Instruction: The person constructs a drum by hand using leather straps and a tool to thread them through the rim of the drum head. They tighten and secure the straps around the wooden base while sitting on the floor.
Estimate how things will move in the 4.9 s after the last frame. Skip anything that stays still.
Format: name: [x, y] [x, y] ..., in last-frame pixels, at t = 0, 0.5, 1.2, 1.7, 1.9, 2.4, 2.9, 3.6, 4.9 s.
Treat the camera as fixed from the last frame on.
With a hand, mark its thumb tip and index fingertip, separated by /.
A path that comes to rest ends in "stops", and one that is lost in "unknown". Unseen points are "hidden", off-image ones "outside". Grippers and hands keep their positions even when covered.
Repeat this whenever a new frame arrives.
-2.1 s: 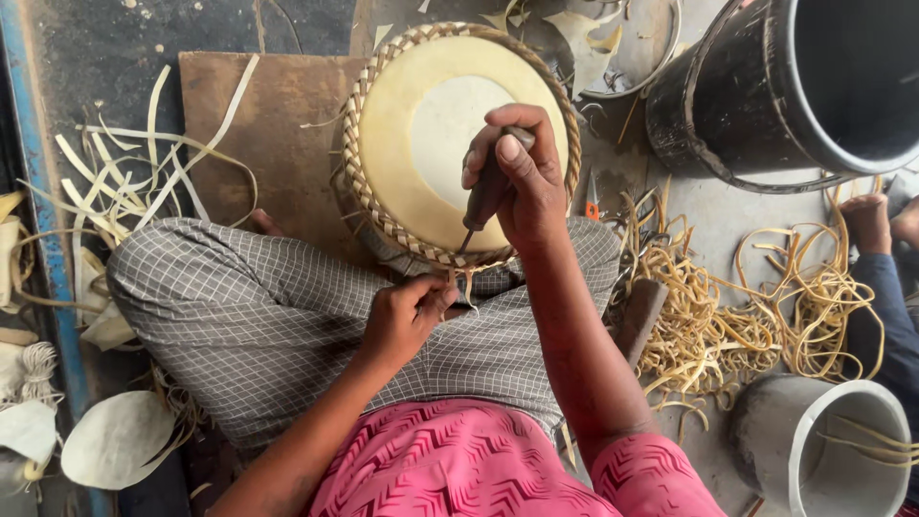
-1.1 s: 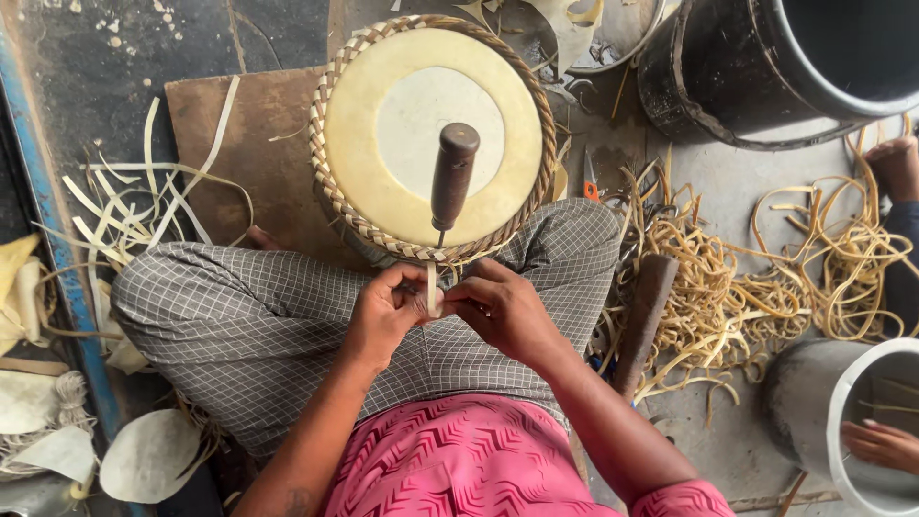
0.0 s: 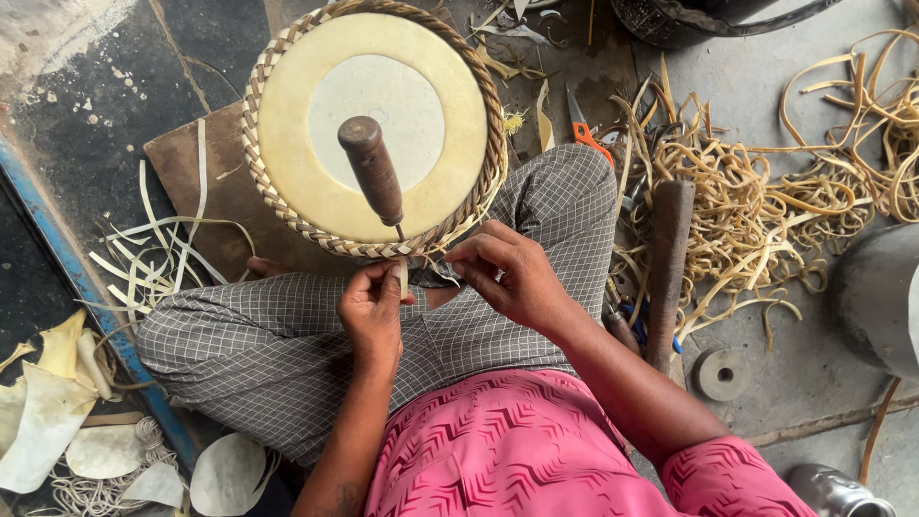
wooden-handled awl: [375, 174] [375, 174] [398, 165] [386, 164] [495, 31] [459, 360] [459, 360] [465, 361] [390, 201]
pale leather lacing strap: [404, 279] [401, 275] [419, 274] [422, 270] [423, 269] [428, 264] [446, 241] [447, 283] [447, 283]
left hand: [398, 269]/[400, 265] [402, 267]/[402, 263] [418, 264]/[411, 266] [424, 252]/[406, 242] [419, 252]/[404, 254] [419, 270]/[409, 246] [427, 264]/[404, 260] [417, 283]/[401, 269] [421, 271]/[395, 263]
right hand: [460, 269]/[452, 259] [445, 251]/[440, 235] [370, 152]/[344, 117] [387, 149]/[372, 104] outside/[459, 33] [455, 310]/[451, 297] [425, 265]/[431, 237] [470, 365]/[468, 347] [361, 174]/[357, 162]

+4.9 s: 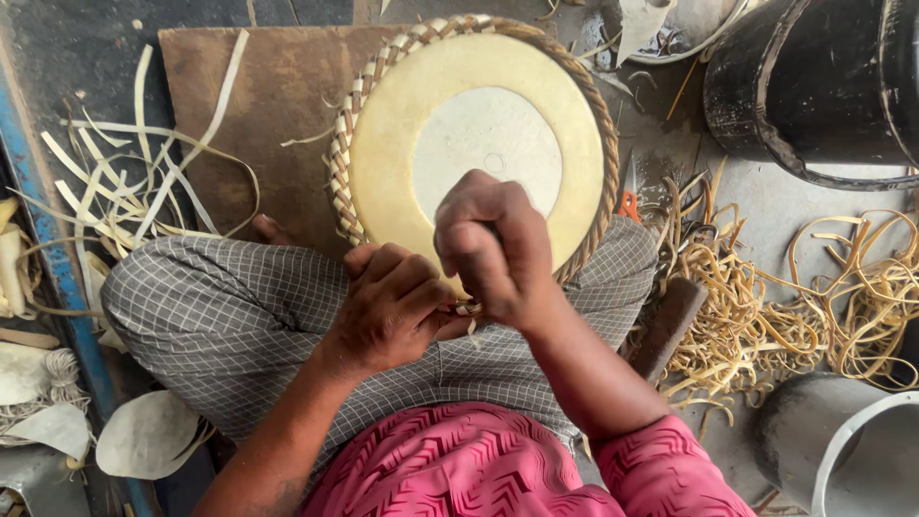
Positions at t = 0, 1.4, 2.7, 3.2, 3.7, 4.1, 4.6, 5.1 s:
wooden-handled awl: [481, 244] [472, 216] [492, 217] [508, 221] [522, 436] [503, 414] stops
pale leather lacing strap: [471, 319] [455, 313] [467, 311] [472, 339] [470, 316] [488, 311] [510, 305] [518, 264]
left hand: [472, 315]/[449, 300] [472, 337]/[447, 340] [474, 313]/[450, 315] [471, 318]/[449, 304] [477, 323]/[467, 303] [479, 303]/[457, 290] [474, 305]/[456, 298] [473, 301]/[455, 299]
right hand: [484, 223]/[478, 203] [475, 338]/[475, 333] [480, 179]/[484, 170] [491, 231]/[539, 164] [537, 463]/[496, 422] [479, 316]/[499, 290] [478, 301]/[494, 292] [474, 307]/[504, 289]

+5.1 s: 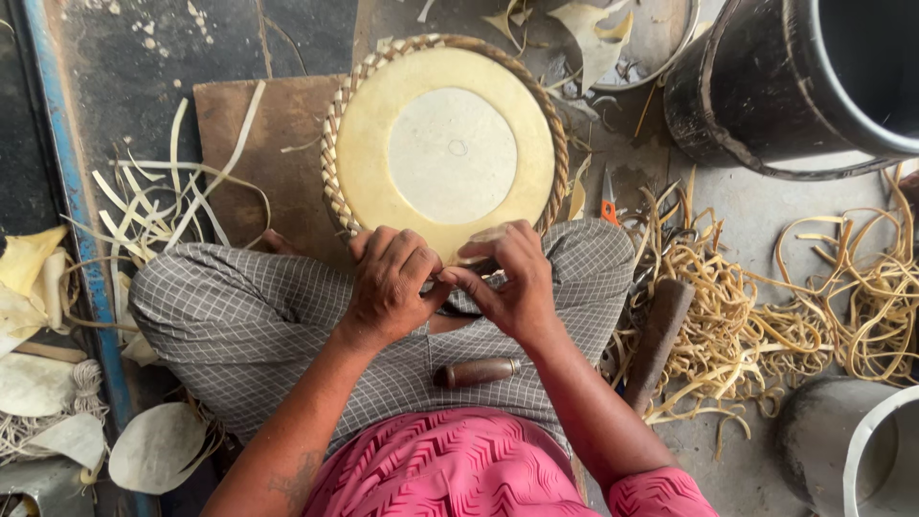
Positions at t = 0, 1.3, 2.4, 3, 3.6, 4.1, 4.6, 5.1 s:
wooden-handled awl: [481, 372] [531, 311] [550, 261] [505, 346] [491, 360] [491, 360] [488, 356] [480, 346]
pale leather lacing strap: [485, 237] [465, 267] [465, 267] [465, 267] [475, 272] [463, 271] [456, 262] [437, 250]
left hand: [451, 277]/[432, 270] [464, 283]/[452, 265] [466, 273]/[456, 259] [463, 269]/[455, 257] [472, 283]/[463, 260] [476, 298]/[473, 297] [450, 254]/[438, 255] [441, 242]/[427, 246]
right hand: [448, 273]/[472, 254] [524, 327]/[520, 286] [568, 298]/[535, 250] [506, 361]/[497, 315] [519, 301]/[502, 294] [485, 302]/[488, 299] [473, 343]/[478, 314] [467, 344]/[463, 318]

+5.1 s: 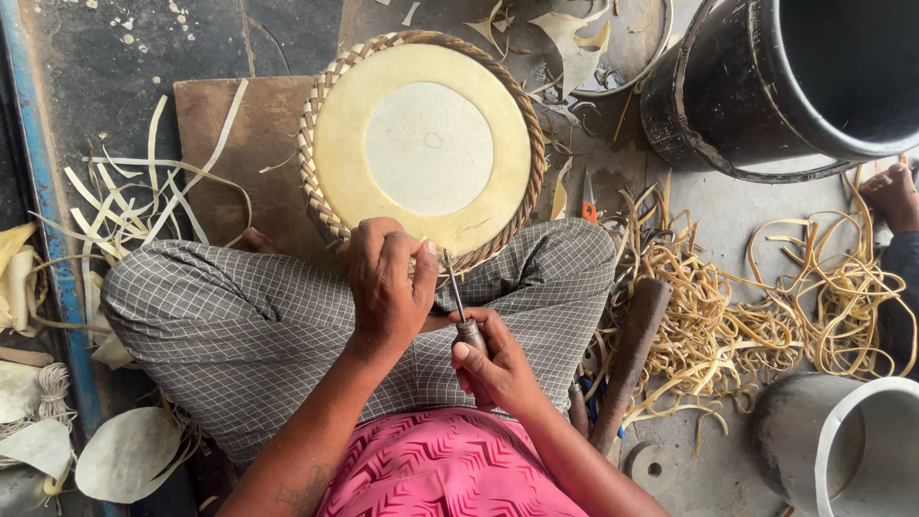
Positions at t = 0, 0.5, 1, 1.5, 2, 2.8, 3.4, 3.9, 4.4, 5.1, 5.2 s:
wooden-handled awl: [471, 348] [468, 344] [521, 363] [499, 379] [499, 379] [572, 236] [543, 245] [512, 335] [471, 357] [463, 353] [463, 353]
pale leather lacing strap: [428, 253] [444, 252] [464, 288] [456, 289] [463, 300] [453, 290] [453, 290] [453, 290] [453, 290] [447, 267] [447, 272]
left hand: [432, 245]/[417, 249] [452, 255]/[440, 258] [435, 275]/[439, 256] [442, 283]/[440, 259] [441, 280]/[436, 266] [446, 279]/[431, 274] [450, 274]/[432, 270] [443, 275]/[429, 269] [459, 253]/[455, 231] [457, 276]/[452, 264] [452, 270]/[447, 262]
right hand: [458, 346]/[453, 320] [451, 342]/[449, 316] [502, 374]/[504, 355] [478, 296]/[473, 290] [502, 352]/[500, 351] [642, 233]/[649, 214] [534, 267]/[547, 239] [504, 352]/[505, 305] [479, 341]/[471, 307] [465, 271]/[468, 271] [466, 279]/[473, 277]

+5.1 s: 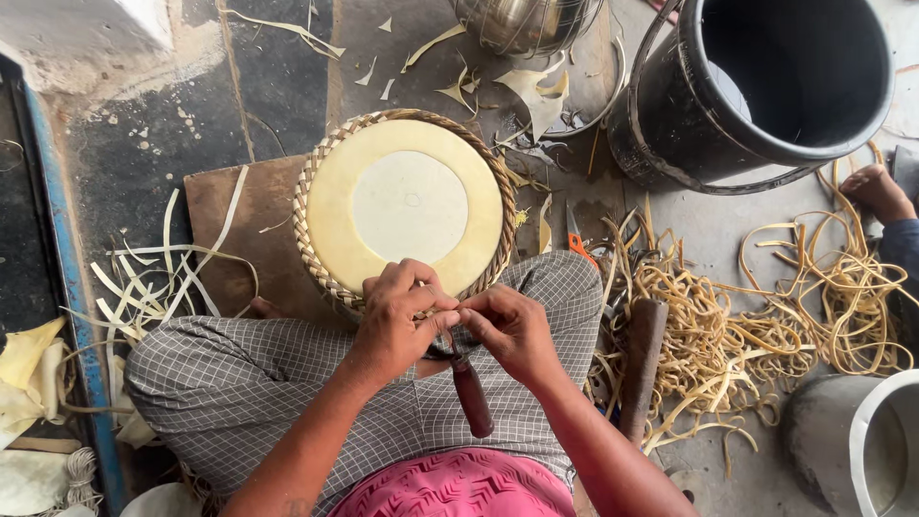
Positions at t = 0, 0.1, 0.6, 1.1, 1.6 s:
wooden-handled awl: [470, 392] [470, 392] [467, 379] stops
left hand: [457, 320]/[451, 308] [452, 314]/[446, 307] [435, 295]/[431, 295] [434, 296]/[428, 298] [444, 297]/[439, 293]
right hand: [466, 314]/[469, 314] [468, 321]/[475, 319] [453, 385]/[453, 355] stops

